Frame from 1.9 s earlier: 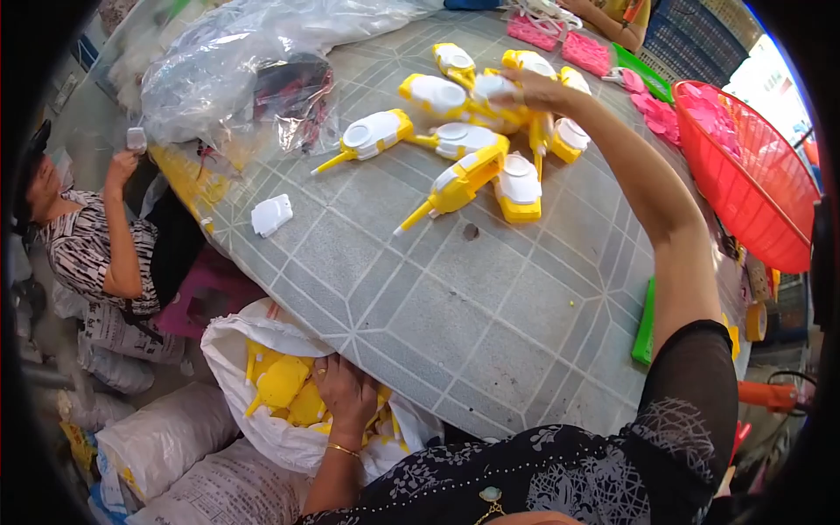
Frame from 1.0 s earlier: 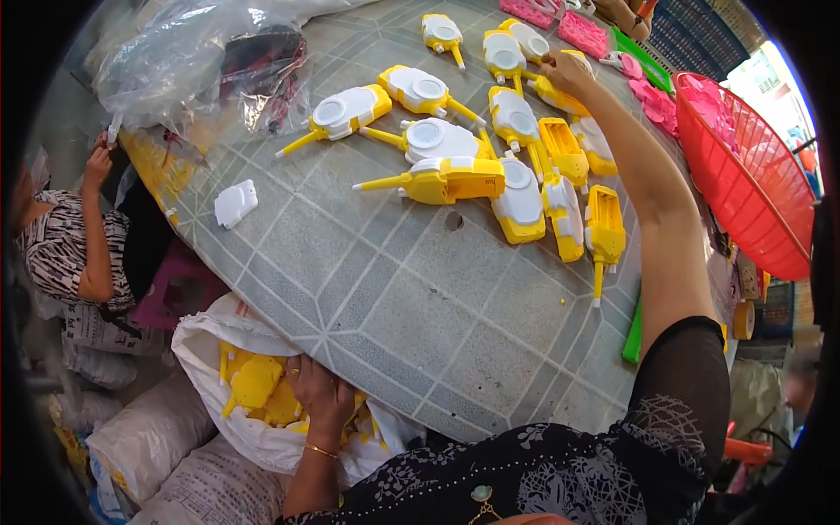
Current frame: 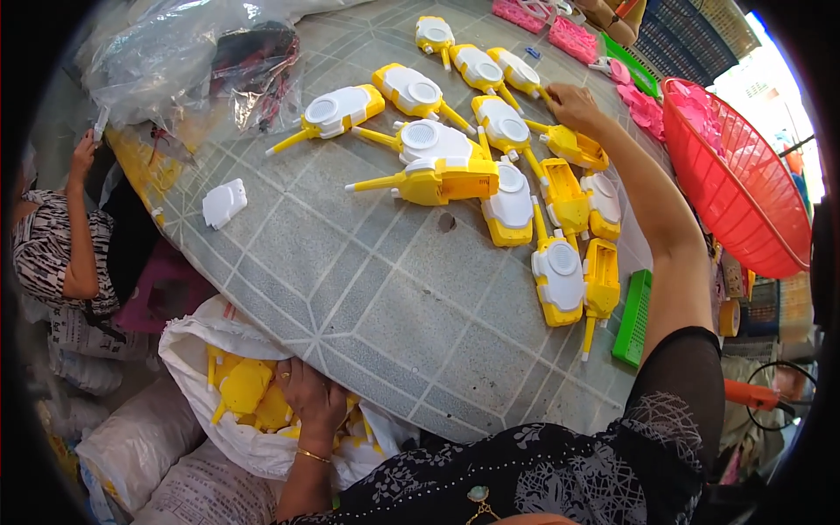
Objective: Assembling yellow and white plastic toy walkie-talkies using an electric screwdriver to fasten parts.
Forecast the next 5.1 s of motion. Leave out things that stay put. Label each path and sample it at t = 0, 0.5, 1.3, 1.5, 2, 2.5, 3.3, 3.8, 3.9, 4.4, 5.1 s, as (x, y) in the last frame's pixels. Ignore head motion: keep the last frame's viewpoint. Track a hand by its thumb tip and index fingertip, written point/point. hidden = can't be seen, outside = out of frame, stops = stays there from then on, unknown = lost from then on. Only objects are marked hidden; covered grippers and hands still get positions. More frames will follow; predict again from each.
yellow and white toy walkie-talkie: (476, 67) (476, 67) (476, 67) (476, 67) (476, 67) (476, 67) (580, 126) (609, 150) (625, 161) (585, 329) (550, 379)
yellow and white toy walkie-talkie: (341, 110) (341, 110) (341, 110) (341, 110) (325, 120) (517, 219) (517, 263) stops
yellow and white toy walkie-talkie: (408, 89) (408, 89) (408, 89) (415, 97) (444, 117) (485, 150) stops
yellow and white toy walkie-talkie: (516, 70) (459, 13) (496, 109) stops
yellow plastic battery cover: hidden hidden hidden hidden hidden hidden hidden hidden hidden (716, 432) (696, 424)
left hand: (334, 370)/(319, 348) (341, 368)/(320, 346) (339, 368)/(318, 345) (339, 366)/(319, 341) (341, 366)/(319, 342) (333, 370)/(314, 348) (337, 370)/(319, 349) (336, 360)/(309, 339) (332, 359)/(304, 340) (499, 475)/(503, 416) (604, 384)/(619, 388)
right hand: (549, 101)/(546, 96) (498, 19)/(494, 17) (419, 77)/(423, 43) (358, 102)/(378, 75) (325, 152)/(323, 110) (528, 98)/(516, 95) (557, 100)/(554, 102) (618, 138)/(604, 104) (658, 151)/(635, 113) (661, 384)/(676, 352) (669, 373)/(672, 361)

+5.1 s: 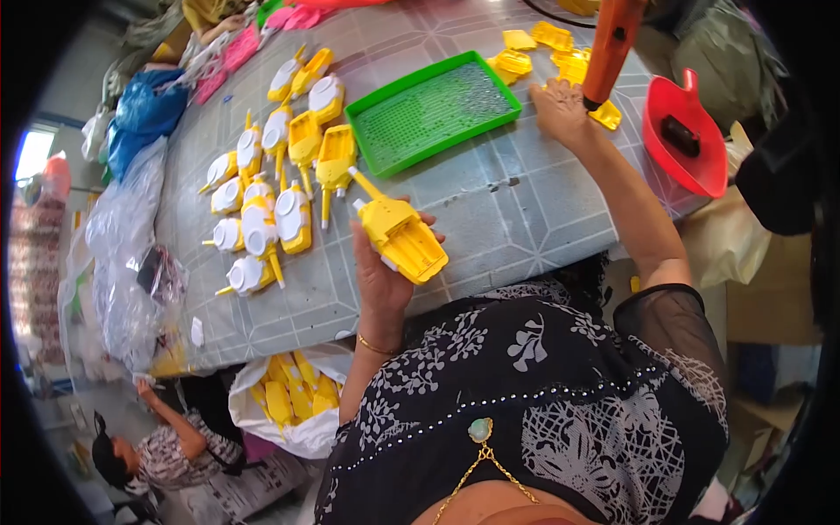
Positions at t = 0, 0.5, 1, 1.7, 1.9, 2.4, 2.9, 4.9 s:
yellow and white toy walkie-talkie: (400, 239) (375, 227) (378, 240) (379, 225) (379, 224) (375, 222) (400, 218) (382, 220)
yellow plastic battery cover: (453, 143) (415, 168) (379, 220) (397, 221) (397, 220) (386, 219) (410, 208) (385, 207)
orange electric screwdriver: (612, 47) (612, 47) (612, 47) (612, 47) (612, 47) (612, 47) (612, 47) (467, 49)
left hand: (345, 224)/(406, 199) (385, 234)/(382, 192) (384, 243)/(401, 199) (393, 243)/(378, 192) (393, 242)/(373, 192) (393, 239)/(370, 201) (417, 250)/(397, 216) (415, 240)/(388, 216)
right hand: (547, 106)/(540, 96) (453, 152)/(445, 131) (442, 223)/(406, 204) (438, 245)/(423, 197) (437, 245)/(423, 200) (428, 241)/(413, 200) (467, 208)/(444, 184) (414, 55)/(433, 55)

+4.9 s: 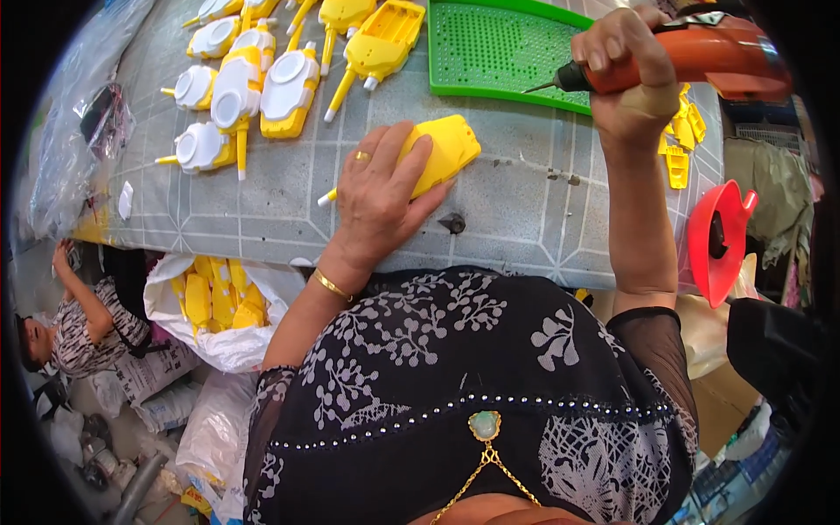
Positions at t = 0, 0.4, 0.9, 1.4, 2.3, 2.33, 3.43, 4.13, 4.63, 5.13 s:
yellow and white toy walkie-talkie: (238, 91) (238, 91) (238, 91) (238, 91) (238, 91) (238, 91) (214, 76) (408, 128) (403, 121) (409, 120)
orange electric screwdriver: (676, 59) (618, 91) (591, 80) (581, 83) (563, 110) (553, 112) (812, 207) stops
left hand: (440, 184)/(426, 143) (445, 185)/(432, 142) (445, 186)/(431, 143) (446, 186)/(429, 143) (466, 187)/(452, 142) (463, 187)/(449, 143) (243, 77)/(211, 56) (405, 163)/(411, 63) (338, 103)/(422, 72) (350, 109)/(429, 75)
right hand: (631, 12)/(639, 27) (569, 72)/(579, 74) (551, 66)/(560, 70) (539, 75)/(552, 79) (520, 97)/(539, 102) (525, 95)/(541, 100) (587, 167)/(591, 158) (454, 131)/(444, 133) (619, 51)/(624, 44) (646, 45)/(640, 32)

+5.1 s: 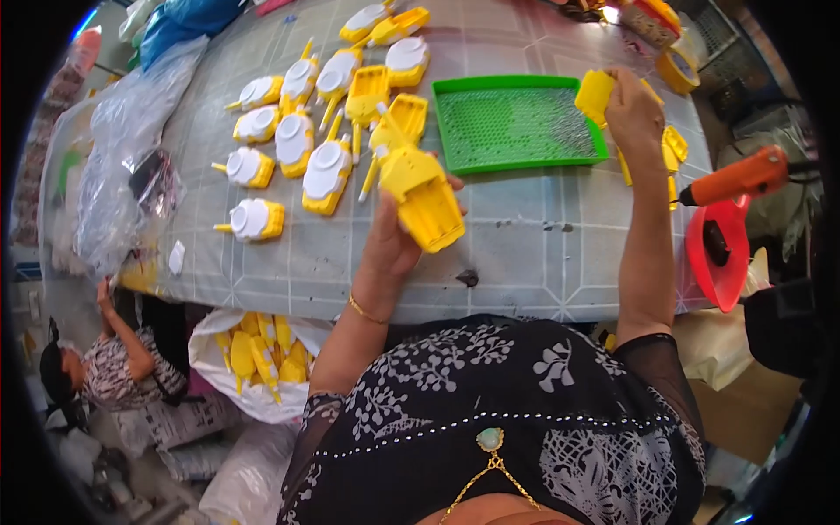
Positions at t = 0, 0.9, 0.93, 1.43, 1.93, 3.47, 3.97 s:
yellow and white toy walkie-talkie: (421, 197) (431, 182) (431, 182) (427, 192) (457, 221) stops
yellow plastic battery cover: (595, 96) (464, 181) (462, 184) (457, 196) (480, 222) stops
orange electric screwdriver: (738, 177) (738, 177) (738, 177) (738, 177) (738, 177) (581, 76) (582, 75)
left hand: (376, 192)/(433, 159) (418, 200)/(416, 157) (419, 201)/(416, 157) (444, 222)/(409, 161) (433, 265)/(411, 230) (472, 248)/(453, 208) (472, 247)/(453, 209)
right hand: (608, 86)/(602, 75) (467, 212)/(462, 158) (467, 216)/(462, 162) (463, 225)/(453, 178) (481, 250)/(467, 210) (546, 71)/(559, 61) (550, 66)/(564, 55)

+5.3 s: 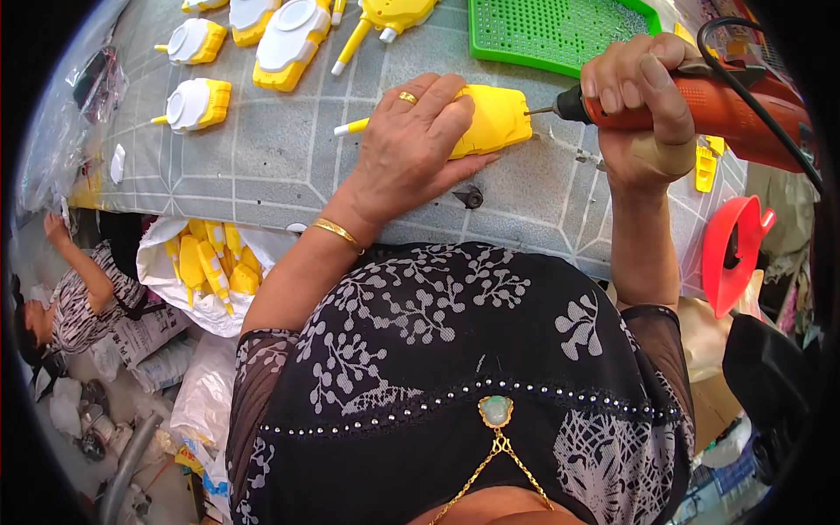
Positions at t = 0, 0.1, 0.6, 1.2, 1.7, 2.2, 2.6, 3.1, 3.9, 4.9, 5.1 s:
yellow and white toy walkie-talkie: (472, 121) (473, 121) (468, 120) (170, 316) (231, 348) (231, 348) hidden hidden hidden hidden hidden
yellow and white toy walkie-talkie: (198, 104) (198, 104) (198, 104) (198, 104) (196, 104) (322, 130) (383, 54) (436, 38) (431, 35) (439, 17) (439, 22)
yellow plastic battery cover: (500, 117) (501, 117) (503, 117) (204, 257) hidden hidden hidden hidden hidden hidden hidden
yellow plastic battery cover: hidden hidden hidden hidden hidden hidden hidden hidden (666, 70) (492, 36) (489, 35)
orange electric screwdriver: (689, 108) (687, 108) (692, 129) (756, 143) (804, 234) stops
left hand: (487, 159)/(472, 105) (492, 159)/(476, 100) (491, 159)/(493, 96) (224, 274)/(192, 257) (205, 125)/(197, 81) (311, 160)/(353, 90) (407, 117)/outside (387, 21)/outside (406, 28)/outside (431, 50)/outside (439, 57)/outside
right hand: (650, 73)/(656, 63) (648, 69)/(653, 66) (597, 77)/(626, 100) (731, 95)/(732, 102) (691, 137)/(702, 149) (350, 127)/(305, 45) (441, 3)/(424, 13) (652, 44)/(657, 30) (661, 83)/(669, 64) (507, 95)/(518, 24) (502, 91)/(516, 22)

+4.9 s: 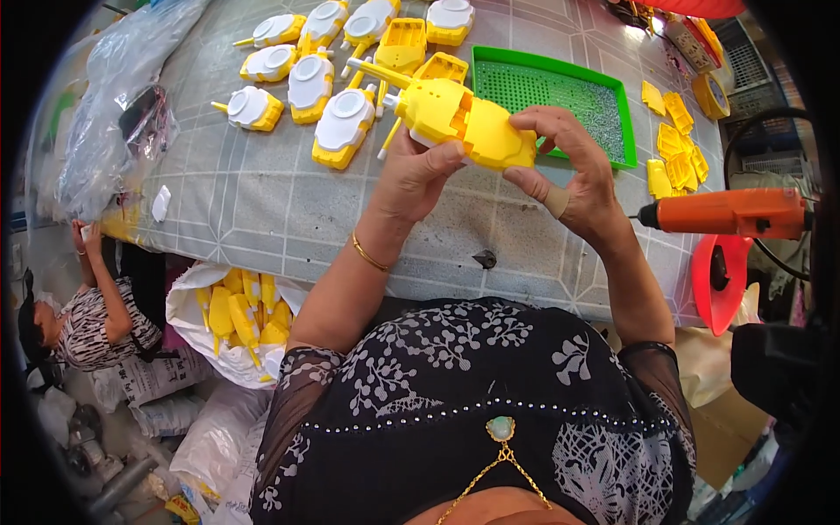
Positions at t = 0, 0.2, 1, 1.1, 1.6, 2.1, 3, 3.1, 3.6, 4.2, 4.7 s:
yellow and white toy walkie-talkie: (462, 121) (462, 124) (465, 138) (490, 161) (466, 200) (472, 197) (473, 194) (474, 193) (467, 191) stops
yellow plastic battery cover: (499, 135) (496, 134) (496, 148) (517, 169) (482, 199) (492, 197) (495, 194) (496, 193) (491, 190) stops
orange electric screwdriver: (726, 213) (726, 213) (726, 213) (726, 213) (726, 213) (707, 137) (631, 83) (635, 84) (633, 77) (611, 150) (597, 150)
left hand: (458, 147)/(450, 100) (463, 152)/(452, 102) (475, 169)/(460, 119) (465, 219)/(451, 199) (472, 231)/(473, 180) (484, 225)/(483, 175) unknown
right hand: (510, 177)/(515, 125) (507, 175)/(514, 124) (505, 184)/(504, 133) (521, 202)/(522, 157) (665, 266)/(684, 266) (657, 118)/(666, 100) (599, 60)/(614, 62) (615, 68)/(622, 65) (603, 61)/(618, 70) (614, 129)/(618, 131) (599, 135)/(605, 135)

